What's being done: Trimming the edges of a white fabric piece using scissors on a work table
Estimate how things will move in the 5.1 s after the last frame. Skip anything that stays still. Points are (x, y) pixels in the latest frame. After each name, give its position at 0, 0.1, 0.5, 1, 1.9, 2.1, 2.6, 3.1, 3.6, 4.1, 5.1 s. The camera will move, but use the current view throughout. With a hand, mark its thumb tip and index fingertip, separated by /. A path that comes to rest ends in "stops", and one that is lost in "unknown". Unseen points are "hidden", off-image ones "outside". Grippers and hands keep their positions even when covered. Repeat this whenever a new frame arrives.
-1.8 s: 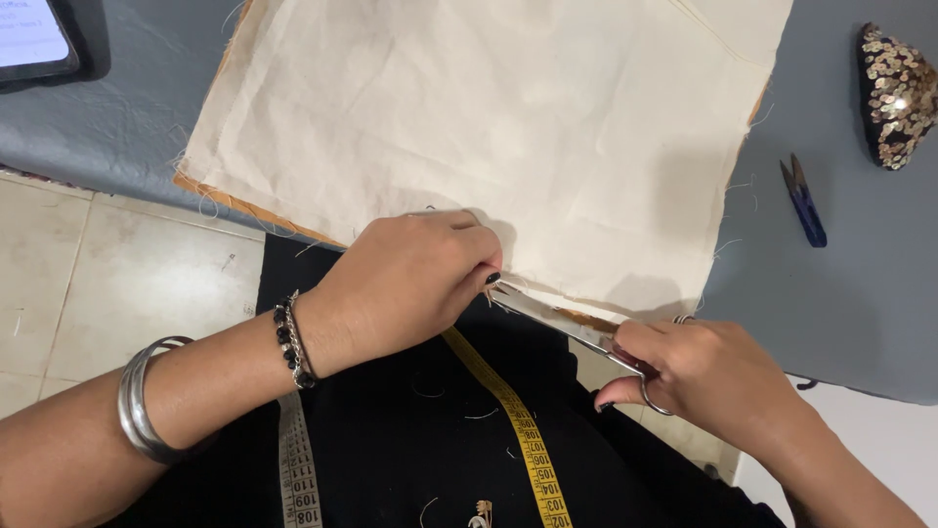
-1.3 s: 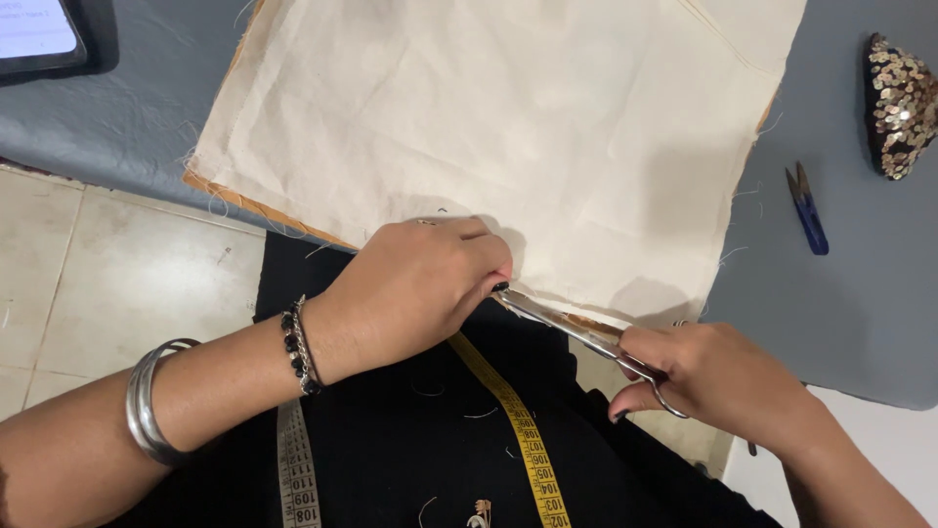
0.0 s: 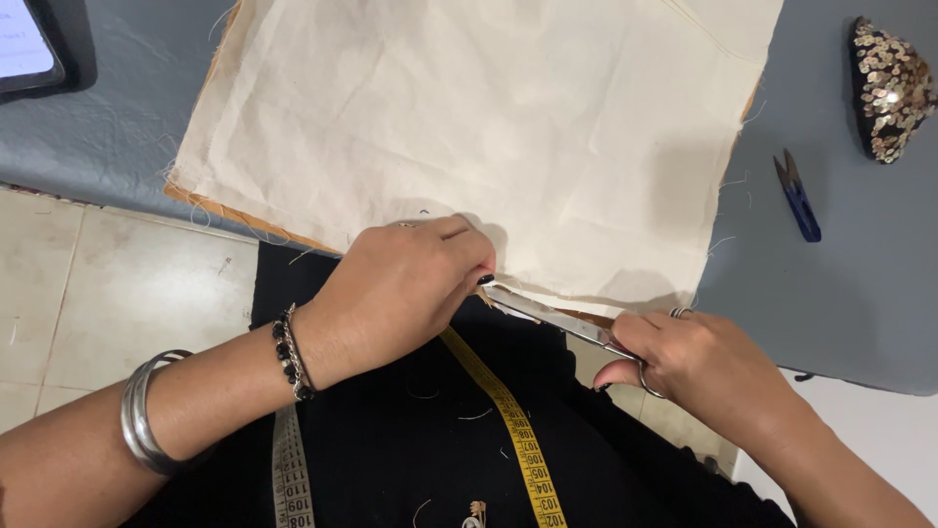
large silver scissors: (583, 331) (585, 335) (600, 289) (494, 266) (512, 281) (513, 264) (517, 238) (575, 348) (569, 332) stops
white fabric piece with orange underlayer: (484, 114) (481, 116) (476, 116) (504, 109) (543, 121) (539, 121) (526, 129) (507, 135) (506, 128) stops
left hand: (482, 269)/(476, 272) (486, 270)/(477, 271) (493, 299)/(480, 295) (500, 311)/(475, 316) (484, 314)/(474, 327) (479, 313)/(471, 325) (498, 292)/(476, 298) (480, 280)/(459, 297) (473, 275)/(468, 291) stops
right hand: (599, 378)/(640, 356) (600, 380)/(643, 360) (579, 365)/(596, 330) (510, 298)/(527, 296) (515, 288)/(534, 290) (514, 284)/(539, 289) (533, 285)/(543, 284) (589, 414)/(642, 376) (582, 400)/(633, 362) (584, 391)/(629, 356) (581, 390)/(620, 349)

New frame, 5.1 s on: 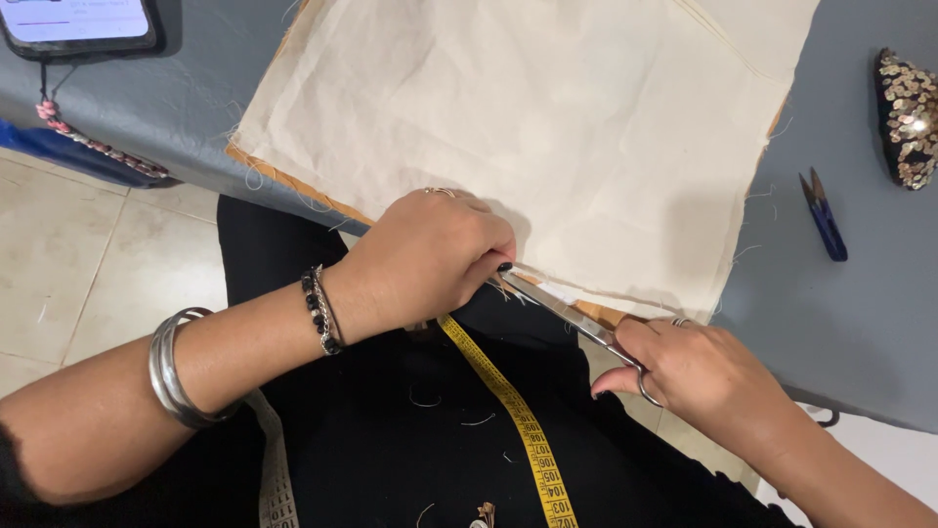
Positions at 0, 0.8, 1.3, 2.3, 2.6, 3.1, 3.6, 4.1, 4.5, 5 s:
white fabric piece with orange underlayer: (535, 114) (530, 111) (530, 112) (532, 114) (529, 115) (523, 114) stops
left hand: (495, 257)/(493, 267) (500, 245)/(491, 260) (501, 247)/(496, 261) (499, 243)/(499, 251) (491, 257)/(490, 265) (465, 257)/(461, 270) (479, 248)/(468, 264) (480, 249)/(471, 261) stops
right hand: (597, 389)/(638, 351) (605, 397)/(652, 357) (604, 385)/(649, 348) (606, 385)/(643, 347) (606, 393)/(651, 352) (602, 389)/(649, 355) (613, 412)/(661, 366) (611, 391)/(657, 351) (610, 386)/(652, 346) (604, 379)/(644, 337)

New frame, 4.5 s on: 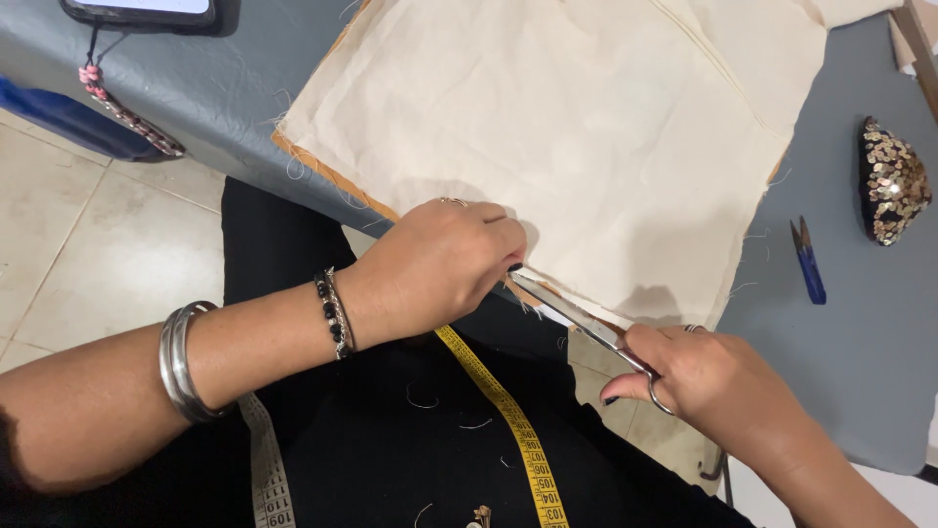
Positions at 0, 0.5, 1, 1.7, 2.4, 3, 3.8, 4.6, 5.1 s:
large silver scissors: (594, 329) (590, 327) (593, 329) (595, 331) (604, 349) (510, 242) (527, 215) (551, 191) (588, 345)
white fabric piece with orange underlayer: (560, 135) (563, 134) (564, 133) (569, 136) (568, 134) (563, 122) (563, 135) (550, 129) (530, 129)
left hand: (509, 254)/(499, 265) (504, 254)/(501, 260) (504, 254)/(497, 261) (506, 257)/(498, 265) (506, 257)/(501, 264) (515, 291)/(500, 280) (482, 295)/(467, 283) (501, 284)/(525, 274) (490, 279)/(508, 247)
right hand: (609, 400)/(653, 364) (605, 393)/(647, 355) (605, 395)/(650, 358) (606, 396)/(649, 358) (615, 423)/(659, 378) (526, 279)/(537, 282) (535, 262)/(543, 257) (549, 258)/(554, 253) (590, 431)/(639, 390)

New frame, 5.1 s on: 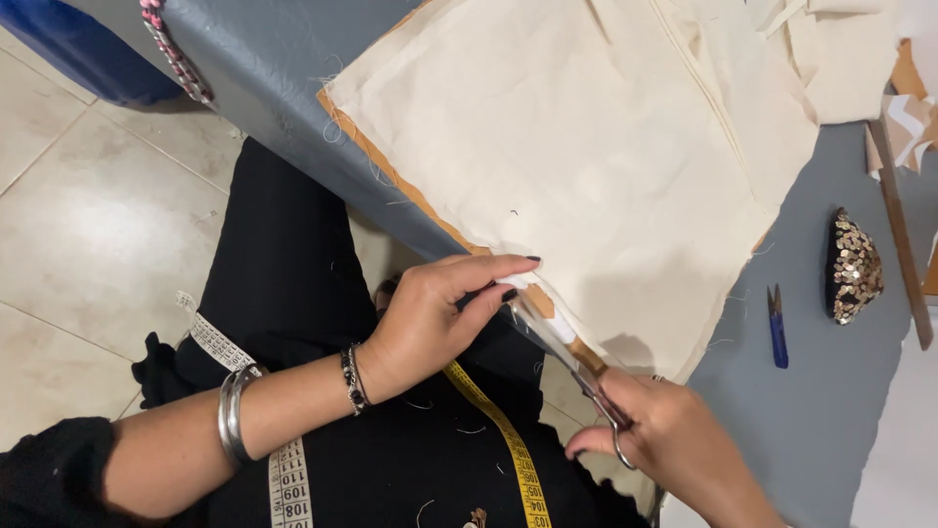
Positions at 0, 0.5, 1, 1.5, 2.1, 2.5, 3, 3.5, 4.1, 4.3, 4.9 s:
large silver scissors: (577, 373) (572, 354) (577, 357) (572, 349) (580, 356) (572, 350) stops
left hand: (508, 289)/(532, 261) (494, 293)/(518, 238) (506, 265)/(504, 272) (509, 256)/(505, 277) (506, 257)/(500, 278) (507, 263)/(496, 283) (504, 262)/(494, 279) (509, 266)/(497, 281) (506, 255)/(493, 272) stops
right hand: (567, 457)/(622, 423) (568, 427)/(619, 398) (572, 429)/(628, 404) (569, 416)/(621, 393) (572, 433)/(631, 406) (568, 422)/(620, 395) (568, 420)/(620, 396) (565, 418)/(617, 396) (565, 420)/(613, 393) (567, 416)/(617, 390) (572, 408)/(613, 382)

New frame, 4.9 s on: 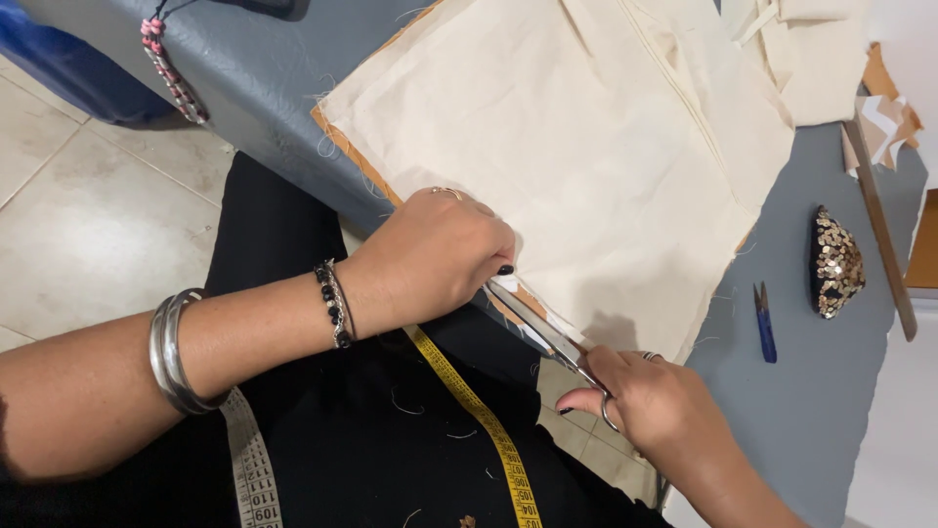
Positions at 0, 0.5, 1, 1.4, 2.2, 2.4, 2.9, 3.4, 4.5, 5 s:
large silver scissors: (561, 345) (564, 343) (564, 344) (564, 340) (563, 337) (563, 336) (562, 334) stops
left hand: (498, 255)/(482, 271) (500, 257)/(492, 266) (501, 256)/(493, 265) (503, 252)/(493, 264) (478, 242)/(462, 266) (479, 242)/(467, 261) (485, 243)/(472, 260) (480, 235)/(479, 253) (481, 235)/(484, 246) (481, 249)/(467, 249)
right hand: (567, 405)/(606, 378) (565, 411)/(616, 388) (567, 410)/(616, 383) (565, 398)/(609, 375) (565, 399)/(612, 374) (566, 398)/(613, 373) (565, 402)/(617, 376) (561, 388)/(605, 369) stops

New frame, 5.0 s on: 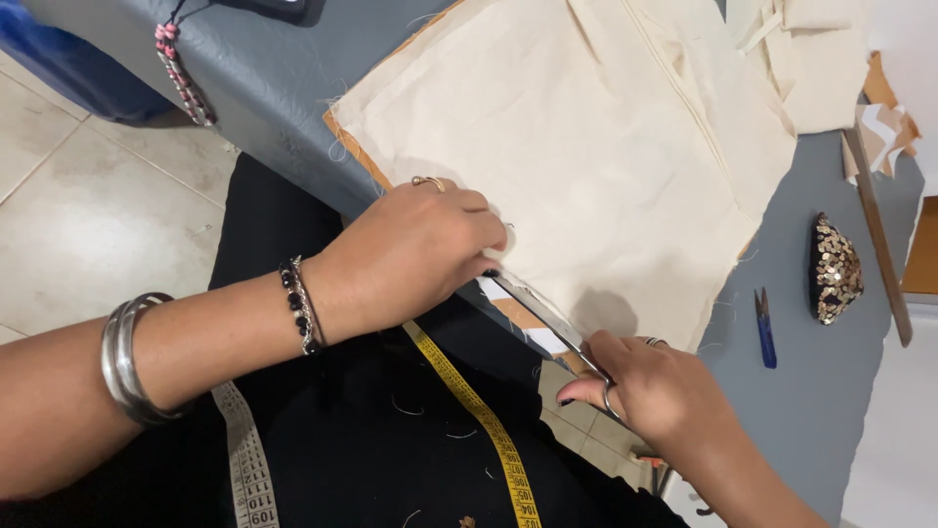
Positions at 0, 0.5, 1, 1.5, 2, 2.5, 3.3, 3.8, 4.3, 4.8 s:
left hand: (493, 258)/(479, 259) (480, 240)/(473, 252) (474, 236)/(478, 250) (478, 235)/(477, 249) (479, 241)/(479, 248) (477, 235)/(478, 247) (484, 233)/(486, 245) (478, 259)/(475, 252) (468, 232)/(465, 245) (463, 229)/(470, 241)
right hand: (565, 398)/(618, 371) (566, 389)/(615, 366) (564, 391)/(611, 365) (563, 394)/(615, 367) (563, 396)/(615, 369) (563, 395)/(615, 370) (563, 376)/(605, 354) (560, 390)/(610, 360) (562, 379)/(604, 355) (557, 378)/(606, 354)

